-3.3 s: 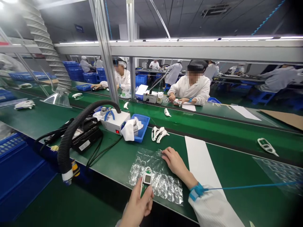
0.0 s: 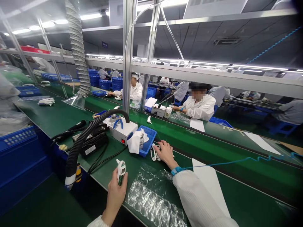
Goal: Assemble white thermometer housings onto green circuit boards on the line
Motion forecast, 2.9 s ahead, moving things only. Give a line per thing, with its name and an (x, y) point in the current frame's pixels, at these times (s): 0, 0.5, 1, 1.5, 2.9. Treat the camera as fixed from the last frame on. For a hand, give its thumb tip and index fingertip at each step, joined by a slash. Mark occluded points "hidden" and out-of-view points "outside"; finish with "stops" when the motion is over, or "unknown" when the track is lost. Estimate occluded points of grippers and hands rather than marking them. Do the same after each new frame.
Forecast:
right hand: (155, 146)/(157, 143) (152, 152)/(153, 143) (161, 149)/(161, 145) (162, 150)/(161, 145) (156, 156)/(157, 146)

